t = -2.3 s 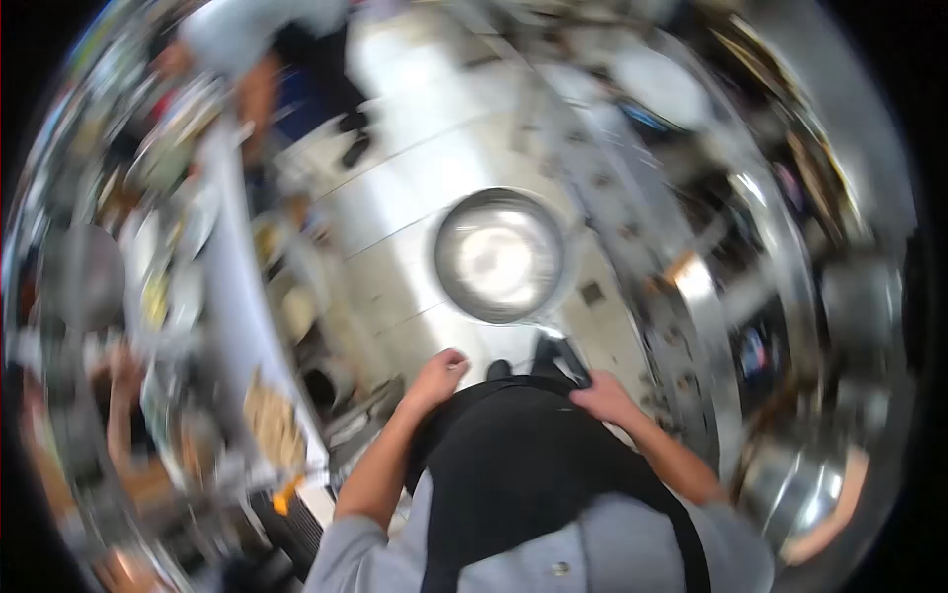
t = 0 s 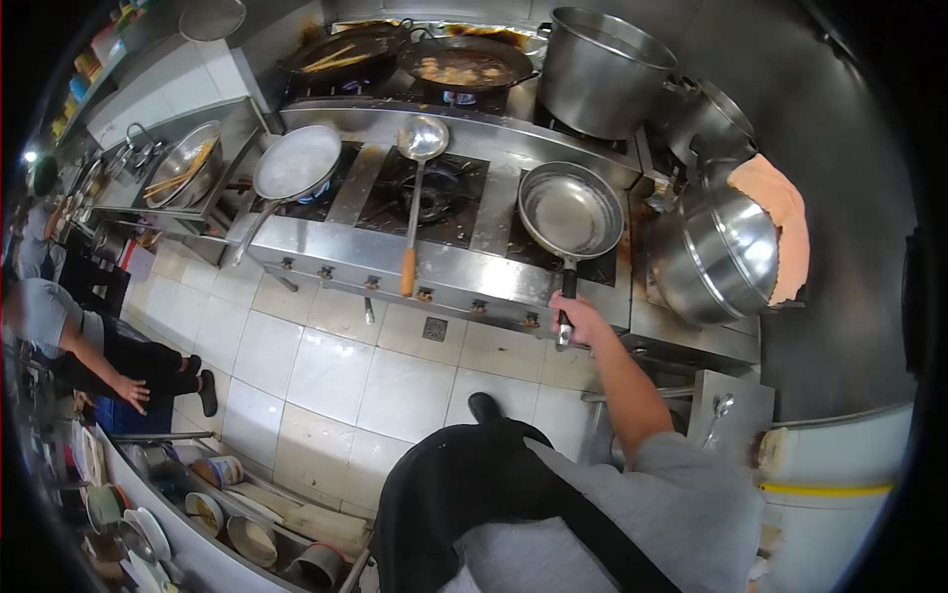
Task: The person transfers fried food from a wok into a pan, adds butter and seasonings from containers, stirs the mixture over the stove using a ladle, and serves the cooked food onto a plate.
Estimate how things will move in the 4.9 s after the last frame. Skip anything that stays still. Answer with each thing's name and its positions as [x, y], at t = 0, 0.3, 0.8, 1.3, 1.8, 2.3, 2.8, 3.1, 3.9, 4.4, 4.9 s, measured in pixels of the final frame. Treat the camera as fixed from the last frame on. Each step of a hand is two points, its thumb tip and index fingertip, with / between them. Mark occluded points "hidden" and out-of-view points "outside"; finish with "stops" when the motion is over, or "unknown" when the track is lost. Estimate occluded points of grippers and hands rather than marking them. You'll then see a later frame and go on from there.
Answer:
steel frying pan with black handle: [570, 212] [532, 208] [470, 197] [427, 181] stops
steel ladle with wooden handle: [416, 200] [416, 200] [402, 185] [359, 183] [357, 194] stops
wire mesh skimmer: hidden hidden hidden hidden [445, 56] [456, 43] [470, 35] [469, 23] [450, 44] [445, 10] [436, 37]
fried food pieces: [462, 70] [462, 70] [462, 70] [462, 70] [462, 70] [434, 64] [423, 59] [423, 59] [426, 61] [457, 71] [457, 71]
left hand: [268, 583]/[252, 581] [325, 424]/[315, 412] [399, 277]/[395, 278] [341, 268]/[338, 269] [328, 274]/[328, 281] [298, 350]/[296, 355] [292, 355]/[291, 360] [292, 371]/[291, 374] [279, 374]/[280, 383] [297, 361]/[296, 367] [424, 311]/[420, 312]
right hand: [549, 304]/[553, 301] [526, 303]/[529, 298] [464, 299]/[467, 291] [401, 262]/[408, 263] [481, 73]/[480, 81] [482, 79]/[484, 75] [509, 61]/[510, 66] [514, 53]/[513, 52] [468, 83]/[470, 79] [476, 68]/[473, 73] [471, 85]/[470, 91]

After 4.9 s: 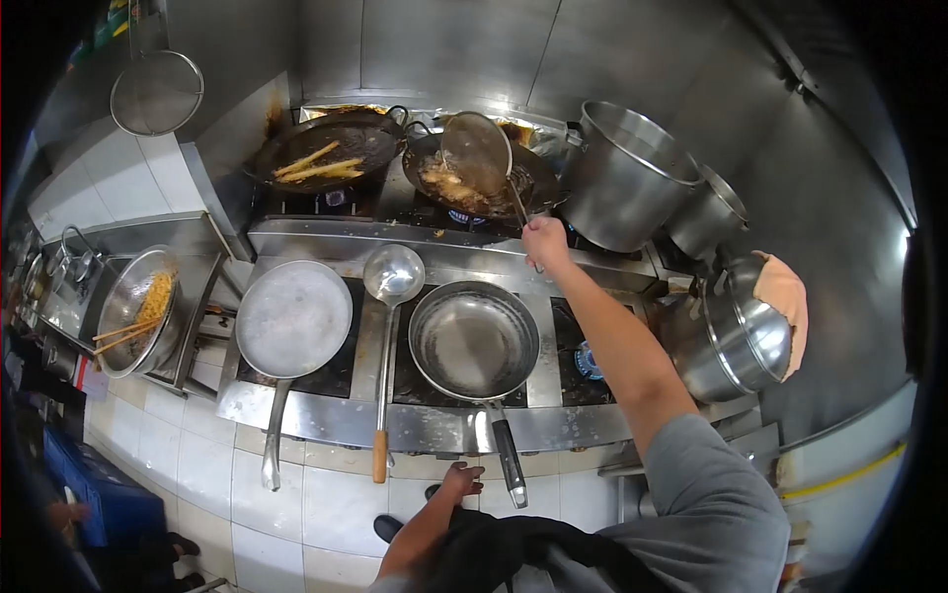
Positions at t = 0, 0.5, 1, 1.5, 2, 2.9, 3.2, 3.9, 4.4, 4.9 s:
wire mesh skimmer: [477, 153] [486, 121] [481, 168] [481, 160] [485, 165] [482, 161] [499, 149] [519, 146] [424, 154] [83, 283]
left hand: [481, 469]/[469, 465] [481, 454]/[482, 454] [403, 503]/[403, 503] [389, 526]/[388, 527] [383, 531]/[374, 530] [371, 539]/[361, 538] [370, 539]/[362, 540] [368, 537]/[359, 536] [348, 535]/[339, 534] [326, 592]/outside
right hand: [527, 225]/[526, 233] [541, 206]/[540, 218] [585, 232]/[584, 229] [576, 247]/[575, 246] [572, 245]/[574, 255] [549, 233]/[545, 239] [548, 218]/[545, 222] [549, 227]/[560, 231] [472, 247]/[475, 245] [164, 315]/[168, 319]

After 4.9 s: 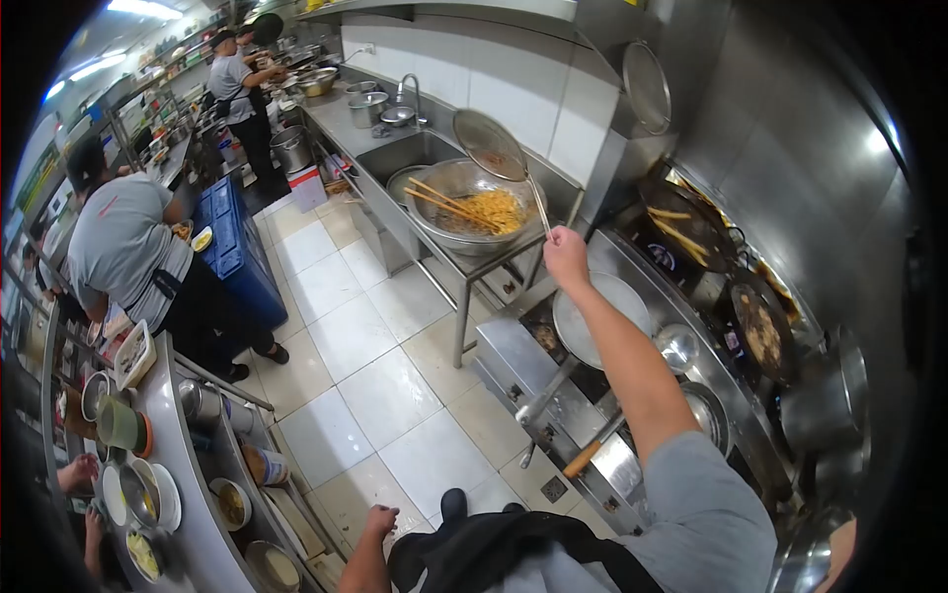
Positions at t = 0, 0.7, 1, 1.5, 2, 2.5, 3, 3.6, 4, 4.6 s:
wire mesh skimmer: [490, 145] [581, 176] [787, 284] [809, 346] [783, 344] [778, 348] [790, 345] [819, 342] [811, 358] [805, 347]
fried food pieces: [760, 329] [760, 329] [760, 329] [760, 329] [766, 337] [768, 338] [779, 333] [813, 328] [806, 348] [802, 340]
left hand: [399, 509]/[395, 513] [404, 498]/[400, 500] [450, 507]/[445, 506] [543, 540]/[533, 534] [492, 556]/[484, 557] [513, 548]/[505, 542] [521, 545]/[514, 537] [528, 547]/[519, 542] [521, 545]/[511, 539] [616, 520]/[613, 516]
right hand: [552, 240]/[552, 246] [644, 300]/[645, 298] [790, 391]/[788, 390] [805, 390]/[804, 391] [778, 380]/[783, 380] [784, 385]/[783, 387] [790, 390]/[788, 390] [807, 386]/[811, 389] [807, 384]/[806, 382] [808, 378]/[805, 375]

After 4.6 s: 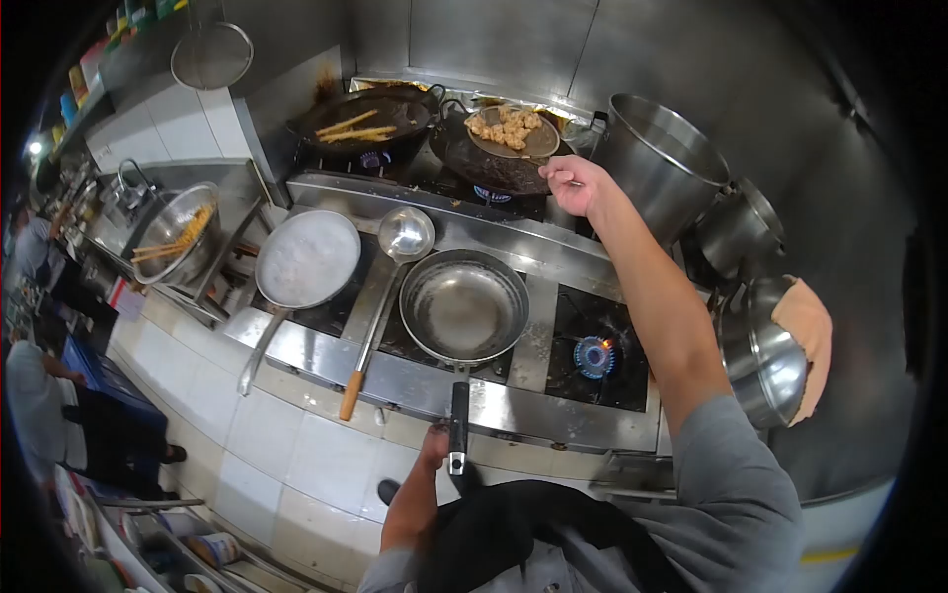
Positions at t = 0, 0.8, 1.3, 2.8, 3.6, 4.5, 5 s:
wire mesh skimmer: [514, 132] [518, 107] [515, 127] [505, 214] [289, 172] [220, 193] [205, 232]
fried food pieces: [505, 127] [510, 101] [508, 121] [489, 221] [470, 315] stops
left hand: [456, 433]/[455, 430] [456, 420]/[437, 416] [401, 469]/[382, 466] [360, 509]/[349, 506] [267, 521]/[271, 524] [88, 288]/[86, 282] [71, 149]/[67, 138]
right hand: [546, 161]/[545, 161] [549, 145]/[548, 145] [555, 160]/[555, 157] [574, 342]/[576, 347] [286, 307]/[292, 314] [182, 255]/[183, 258] [180, 279]/[185, 287]

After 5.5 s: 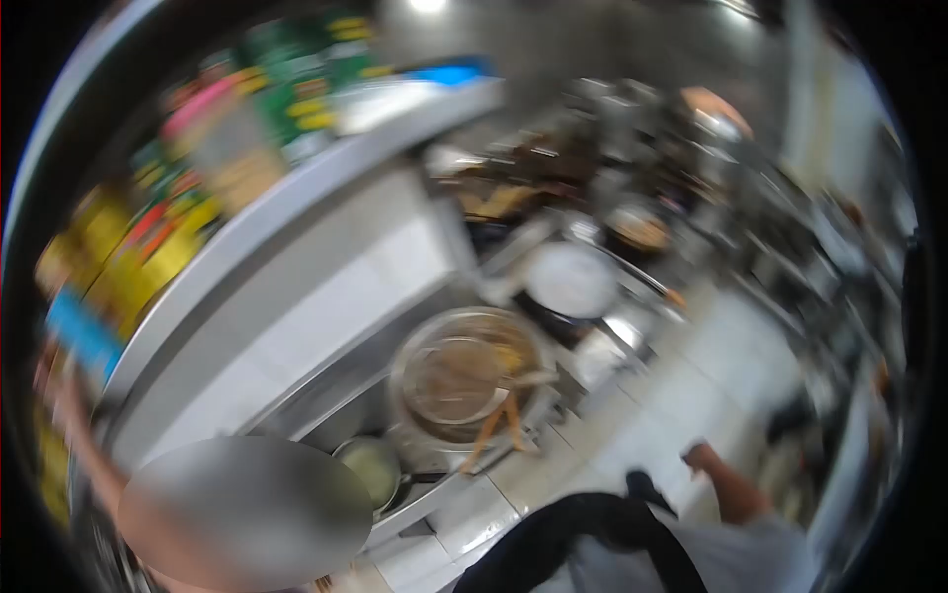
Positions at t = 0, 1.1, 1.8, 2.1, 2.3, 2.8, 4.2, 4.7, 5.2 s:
plastic jar of butter: hidden [556, 460] hidden hidden hidden [887, 287] [738, 213] [708, 233] [701, 256]
yellow jar lid: hidden [657, 414] [867, 425] [866, 460] [862, 466] stops
white plastic spoon: hidden hidden hidden hidden hidden [877, 318] [753, 206] [687, 154] [661, 186]
left hand: [112, 364]/[101, 344] [667, 460]/[610, 433] [860, 443]/[877, 414] [862, 469]/[879, 449] [871, 443]/[874, 438] [854, 299]/[861, 314] [728, 216]/[725, 210] [703, 243]/[696, 233] [694, 278]/[687, 266]
right hand: [678, 462]/[688, 463] [660, 383]/[621, 411] [845, 466]/[844, 449] [842, 496]/[845, 475] [858, 473]/[858, 456] [880, 327]/[882, 327] [758, 201]/[759, 202] [701, 159]/[702, 161] [676, 192]/[677, 190]

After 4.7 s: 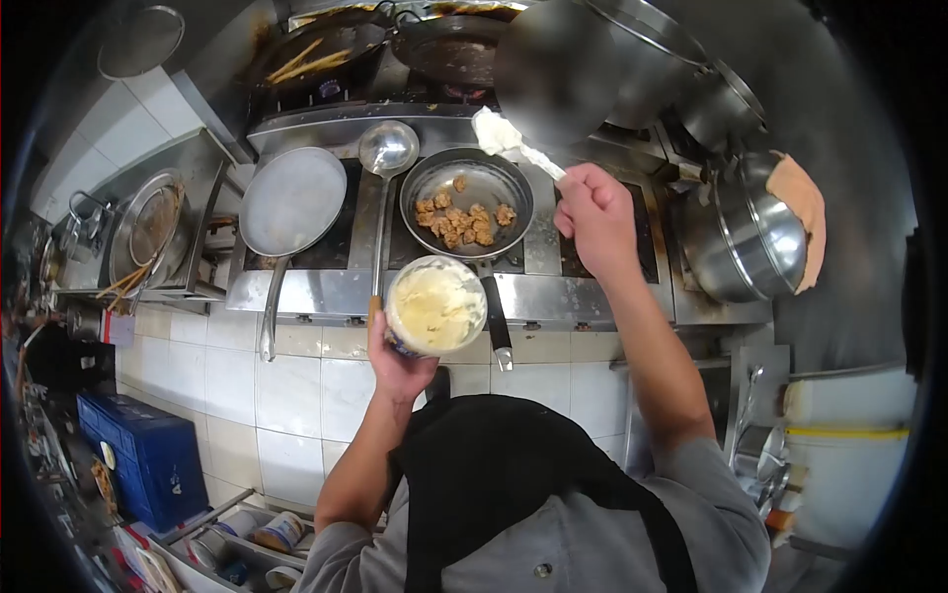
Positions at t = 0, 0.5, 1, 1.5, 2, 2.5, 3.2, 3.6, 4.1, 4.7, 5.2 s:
plastic jar of butter: [434, 308] [368, 323] [381, 325] [385, 372] [386, 348] [381, 352] [259, 435] [212, 533] [179, 505] [109, 452] [71, 384]
yellow jar lid: outside outside outside outside outside outside outside outside outside [95, 464] [56, 388]
white plastic spoon: [521, 148] [458, 166] [468, 188] [431, 388] [431, 325] [494, 227] [238, 478] hidden hidden hidden hidden
left hand: [378, 311]/[416, 287] [318, 331]/[353, 308] [329, 342]/[362, 313] [333, 398]/[360, 359] [334, 375]/[364, 334] [334, 378]/[360, 341] [237, 460]/[244, 429] [218, 558]/[209, 532] outside [108, 454]/[82, 463] [65, 407]/[48, 368]
right hand: [559, 189]/[557, 195] [478, 198]/[486, 197] [505, 212]/[507, 209] [462, 379]/[472, 378] [483, 315]/[487, 324] [512, 232]/[517, 229] [231, 468]/[203, 449] [202, 499]/[207, 503] [183, 516]/[188, 519] [112, 430]/[116, 453] [74, 359]/[77, 382]

